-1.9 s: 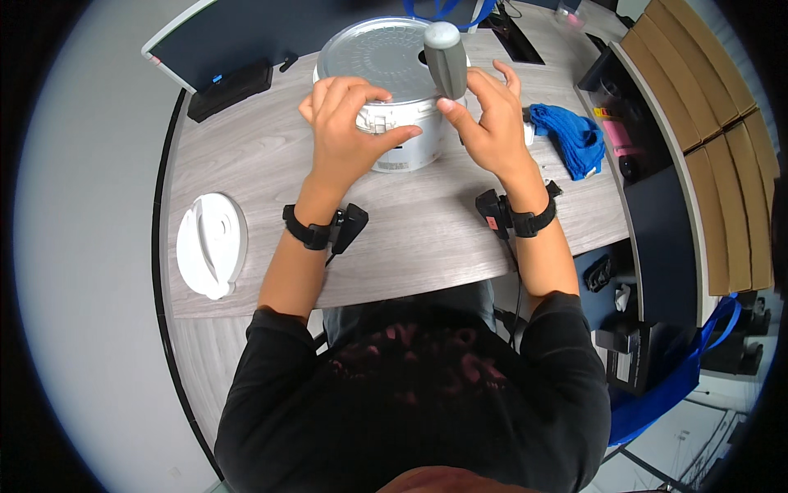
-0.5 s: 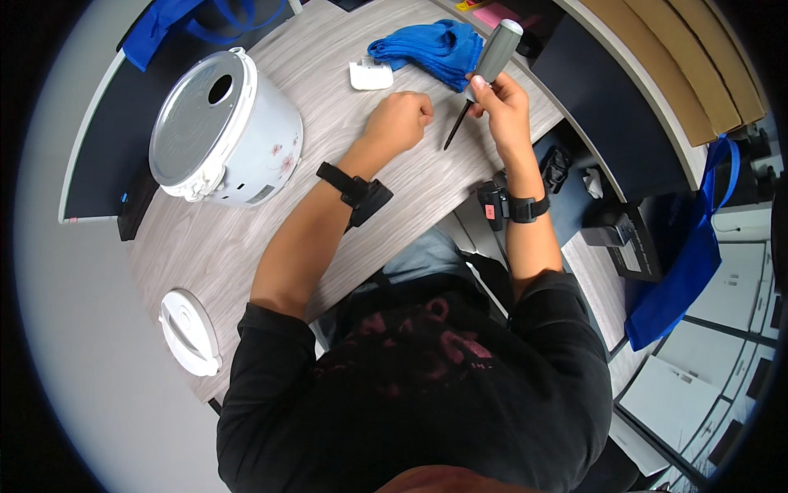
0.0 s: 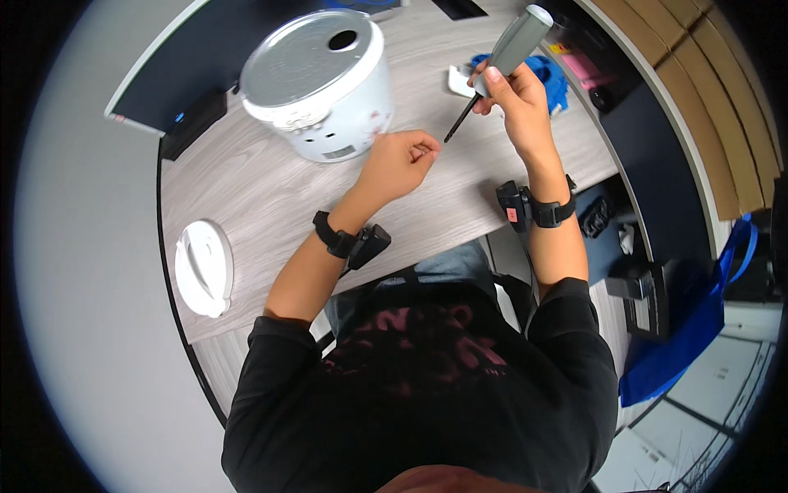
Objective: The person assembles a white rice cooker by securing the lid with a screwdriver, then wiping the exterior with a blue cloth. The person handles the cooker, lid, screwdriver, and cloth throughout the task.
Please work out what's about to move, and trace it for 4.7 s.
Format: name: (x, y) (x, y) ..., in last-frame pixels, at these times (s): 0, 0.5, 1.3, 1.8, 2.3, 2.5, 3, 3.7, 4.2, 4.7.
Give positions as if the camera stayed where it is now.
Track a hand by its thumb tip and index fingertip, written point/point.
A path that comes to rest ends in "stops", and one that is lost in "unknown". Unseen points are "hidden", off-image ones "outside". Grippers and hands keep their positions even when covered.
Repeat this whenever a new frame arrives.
gray-handled screwdriver: (495, 69) (376, 42) (313, 41) (254, 11) (253, 18) (255, 19) (253, 20) (265, 22) (257, 22) (305, 27)
tiny screw: hidden (368, 136) (340, 135) (301, 96) (302, 97) (302, 98) hidden hidden hidden hidden
left hand: (433, 154)/(433, 152) (369, 154)/(367, 138) (336, 140)/(337, 115) (301, 99)/(295, 78) (302, 101)/(296, 80) (301, 102)/(297, 79) (305, 88)/(299, 84) (302, 86)/(302, 82) (299, 86)/(301, 79) (280, 110)/(272, 83)
right hand: (484, 66)/(476, 70) (363, 36)/(358, 41) (293, 37)/(297, 43) (223, 33)/(251, 19) (233, 32)/(255, 19) (232, 34)/(261, 14) (223, 42)/(245, 9) (224, 63)/(240, 27) (243, 38)/(228, 18) (278, 44)/(286, 27)

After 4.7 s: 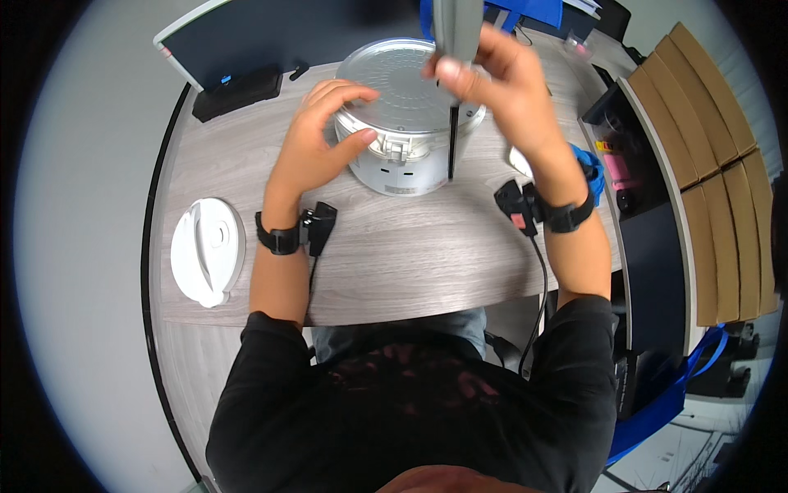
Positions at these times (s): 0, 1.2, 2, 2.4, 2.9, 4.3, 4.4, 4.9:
gray-handled screwdriver: (457, 69) (468, 102) (562, 121) (590, 172) (594, 192) (503, 146) (503, 146) (493, 146)
left hand: (372, 130)/(374, 98) (364, 145)/(362, 106) (473, 194)/(475, 175) (525, 216)/(527, 204) (536, 214)/(537, 208) (443, 211)/(448, 200) stops
right hand: (429, 73)/(430, 55) (450, 118)/(458, 106) (545, 123)/(547, 115) (579, 169)/(581, 167) (583, 188)/(586, 191) (493, 139)/(488, 126) (493, 139)/(488, 125) (479, 147)/(476, 123)

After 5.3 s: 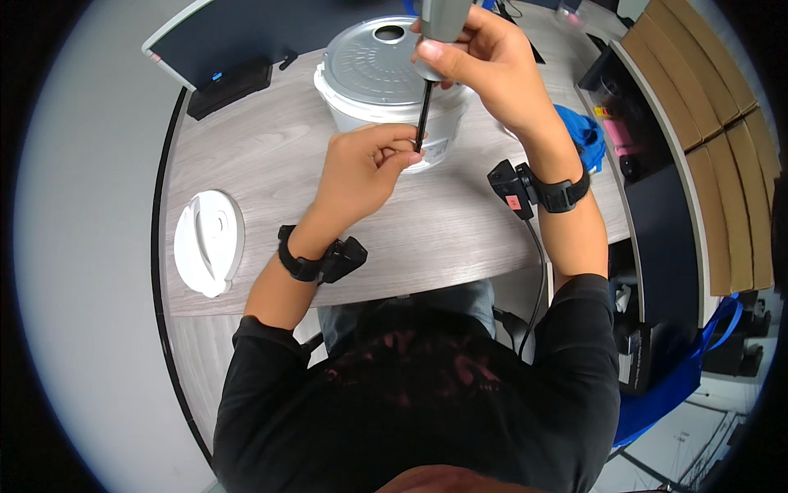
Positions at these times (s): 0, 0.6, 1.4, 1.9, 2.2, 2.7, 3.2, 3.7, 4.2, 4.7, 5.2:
white rice cooker: (392, 94) (392, 94) (392, 94) (392, 94) (392, 94) (392, 94) (392, 94) (392, 94) (392, 94) (401, 90) (369, 100)
gray-handled screwdriver: (435, 55) outside outside outside outside outside outside (329, 8) outside (466, 52) (441, 66)
tiny screw: (417, 152) (390, 98) (387, 102) hidden hidden hidden hidden hidden hidden hidden hidden
left hand: (415, 155)/(419, 136) (387, 100)/(387, 76) (384, 100)/(389, 79) (398, 89)/(395, 85) (394, 89)/(397, 86) (391, 86)/(394, 87) (386, 83)/(393, 85) (385, 89)/(389, 87) (393, 98)/(394, 85) (419, 129)/(406, 98) (301, 124)/(307, 95)
right hand: (411, 52)/(410, 33) outside (367, 5)/outside (351, 17)/outside (350, 28)/outside (354, 17)/outside (352, 28)/outside (368, 26)/outside (360, 1)/outside (473, 57)/(465, 50) (446, 78)/(430, 60)

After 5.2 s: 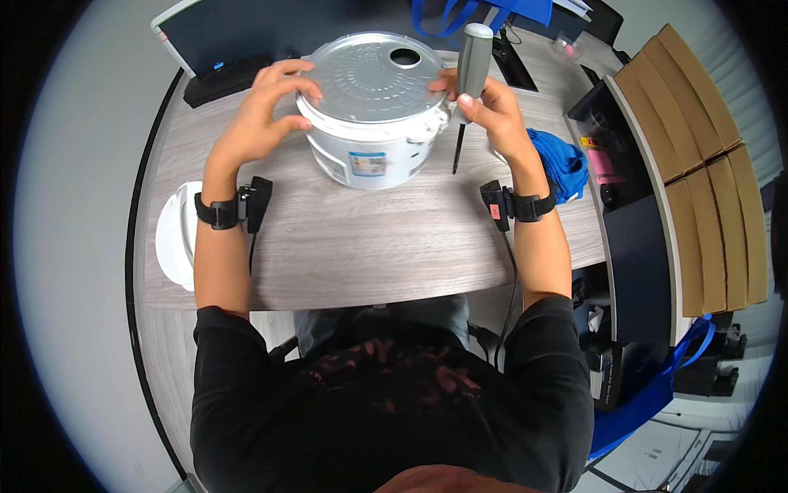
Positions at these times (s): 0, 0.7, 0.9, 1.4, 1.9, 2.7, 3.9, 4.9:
white rice cooker: (374, 110) (373, 100) (378, 99) stops
gray-handled screwdriver: (469, 91) (442, 114) (461, 97) (443, 128) (438, 132) (422, 138) stops
small white plastic hinge cover: (499, 154) (499, 154) (499, 154) (499, 154) (499, 154) hidden (371, 160) (375, 137)
left hand: (306, 124)/(317, 96) (345, 118)/(341, 91) (344, 114)/(340, 85) (373, 130)/(362, 92) (372, 126)/(361, 91) (435, 188)/(434, 176) (348, 177)/(349, 156) (348, 146)/(346, 133)
right hand: (454, 99)/(440, 80) (425, 95)/(414, 93) (454, 82)/(448, 93) (438, 119)/(451, 123) (432, 123)/(449, 135) (491, 146)/(497, 141) (400, 167)/(401, 161) (401, 152)/(410, 131)

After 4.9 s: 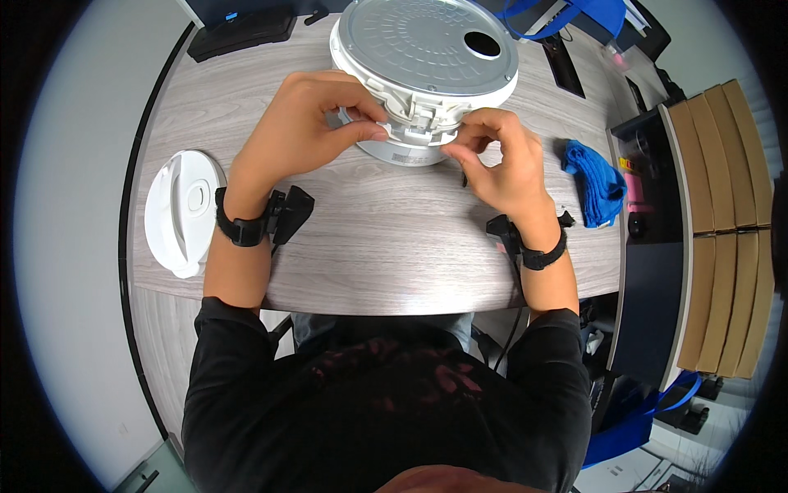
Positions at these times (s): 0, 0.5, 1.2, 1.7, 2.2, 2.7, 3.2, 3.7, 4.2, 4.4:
white rice cooker: (421, 76) (421, 76) (423, 77) (424, 76) (421, 76) (419, 72) (409, 90) stops
round white cooker lid: (185, 212) (185, 212) (185, 212) (185, 212) (185, 212) (185, 212) (185, 212) (192, 210) (199, 205) (195, 187)
small white plastic hinge cover: (416, 133) (417, 123) (419, 122) (419, 121) (415, 122) (412, 115) (416, 128) stops
left hand: (379, 138)/(378, 121) (381, 130)/(375, 113) (393, 135)/(406, 75) (394, 130)/(405, 77) (382, 120)/(405, 78) (381, 120)/(404, 74) (220, 217)/(212, 178) (172, 253)/(156, 213) (197, 261)/(174, 215) (194, 253)/(163, 206)
right hand: (442, 153)/(459, 130) (430, 144)/(446, 97) (431, 139)/(444, 97) (432, 136)/(443, 98) (439, 135)/(442, 97) (441, 131)/(444, 93) (299, 198)/(284, 177) (235, 215)/(226, 161) (231, 210)/(232, 159) (234, 198)/(229, 138)

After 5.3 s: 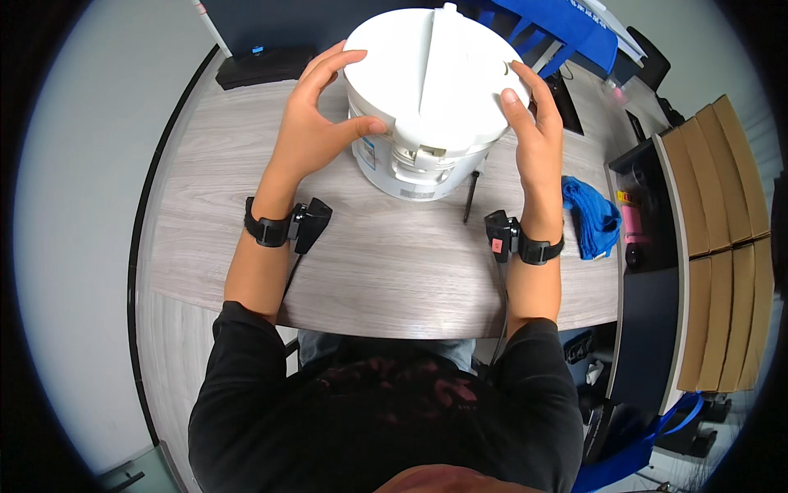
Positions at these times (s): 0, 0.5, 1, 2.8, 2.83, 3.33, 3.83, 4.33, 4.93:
round white cooker lid: (436, 76) (435, 85) stops
left hand: (386, 131)/(365, 56) (385, 134)/(371, 66) (384, 138)/(374, 71) (417, 125)/(418, 78) (420, 152)/(426, 98) (418, 175)/(431, 130) (419, 174)/(426, 125) (422, 173)/(432, 125) (451, 160)/(457, 114)
right hand: (500, 92)/(511, 67) (486, 100)/(501, 75) (482, 106)/(499, 78) (477, 94)/(507, 69) (476, 94)/(508, 70) (480, 95)/(506, 73) (481, 94)/(506, 72) (488, 89)/(502, 74) (478, 141)/(500, 125)

